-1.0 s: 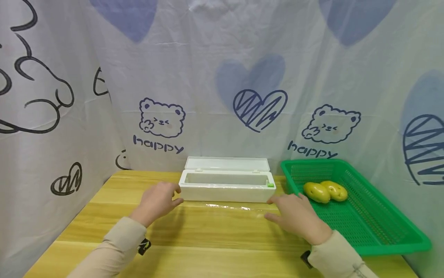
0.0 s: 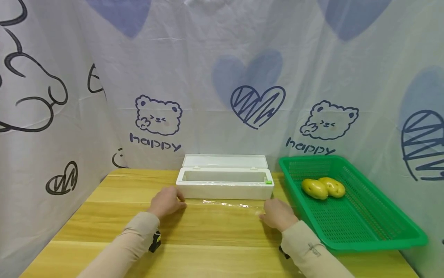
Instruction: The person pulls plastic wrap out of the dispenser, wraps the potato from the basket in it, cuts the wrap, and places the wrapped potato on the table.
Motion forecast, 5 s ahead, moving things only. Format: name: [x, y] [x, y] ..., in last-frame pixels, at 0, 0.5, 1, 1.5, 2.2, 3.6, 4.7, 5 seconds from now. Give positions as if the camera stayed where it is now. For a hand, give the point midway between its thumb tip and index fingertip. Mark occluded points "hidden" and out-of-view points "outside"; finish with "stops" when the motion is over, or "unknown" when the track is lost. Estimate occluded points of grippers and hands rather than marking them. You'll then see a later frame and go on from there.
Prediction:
clear plastic wrap: [225, 200] [225, 199] [225, 200] [225, 196] [225, 193] [225, 193] [225, 188] [225, 184]
left hand: [186, 200] [186, 201] [188, 200] [185, 200] [189, 199] [184, 197] [184, 191] [184, 186]
right hand: [261, 212] [264, 204] [263, 206] [265, 206] [268, 205] [264, 198] [262, 199] [262, 191]

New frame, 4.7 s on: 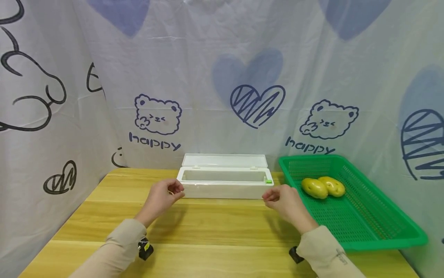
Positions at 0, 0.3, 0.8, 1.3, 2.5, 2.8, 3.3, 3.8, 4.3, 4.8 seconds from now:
clear plastic wrap: [225, 188] [225, 183] [225, 178] [225, 174] [225, 169] [225, 167] [225, 166] [226, 164] [226, 162] [226, 159]
left hand: [184, 190] [184, 186] [186, 177] [186, 170] [184, 159] [185, 156] [185, 152] [185, 149] [185, 146] [184, 142]
right hand: [262, 198] [262, 191] [262, 179] [263, 170] [263, 160] [262, 157] [263, 153] [263, 151] [264, 147] [264, 142]

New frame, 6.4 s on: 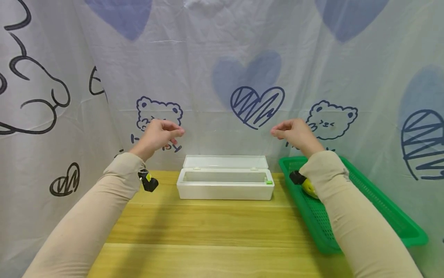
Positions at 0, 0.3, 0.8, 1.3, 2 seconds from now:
left hand: [185, 133] [184, 131] [184, 127] [184, 123] [184, 118]
right hand: [267, 132] [267, 130] [268, 127] [269, 123] [269, 118]

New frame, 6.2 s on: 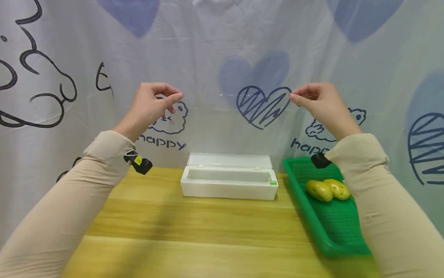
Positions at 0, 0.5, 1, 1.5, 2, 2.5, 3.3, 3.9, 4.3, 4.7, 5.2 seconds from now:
clear plastic wrap: [232, 136] [232, 145] [232, 164] [232, 192] [230, 213] [228, 226] [229, 232] [228, 234] stops
left hand: [183, 98] [174, 120] [165, 156] [162, 206] [167, 250] [172, 274] outside outside outside [175, 276] [173, 270]
right hand: [284, 99] [292, 120] [302, 157] [307, 207] [294, 253] [282, 277] outside outside outside outside [272, 277]

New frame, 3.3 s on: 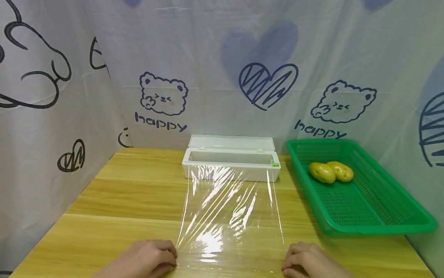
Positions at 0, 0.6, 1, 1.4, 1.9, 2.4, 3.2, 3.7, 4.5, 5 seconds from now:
left hand: [178, 261] [177, 261] [178, 262] [179, 255] [177, 250] [179, 250] [179, 246] [181, 236] [187, 228] [185, 227]
right hand: [277, 264] [277, 263] [276, 260] [275, 257] [273, 256] [276, 256] [302, 178] [312, 152] [315, 154] [315, 159]

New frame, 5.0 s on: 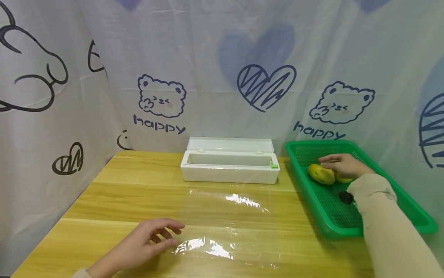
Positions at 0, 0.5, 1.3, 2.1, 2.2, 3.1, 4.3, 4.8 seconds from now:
yellow potato: [321, 174] [321, 172] [321, 173] [321, 165] [321, 163] [298, 155] [245, 196] [232, 208]
right hand: [315, 161] [313, 167] [314, 168] [313, 159] [312, 157] [292, 149] [240, 186] [228, 197]

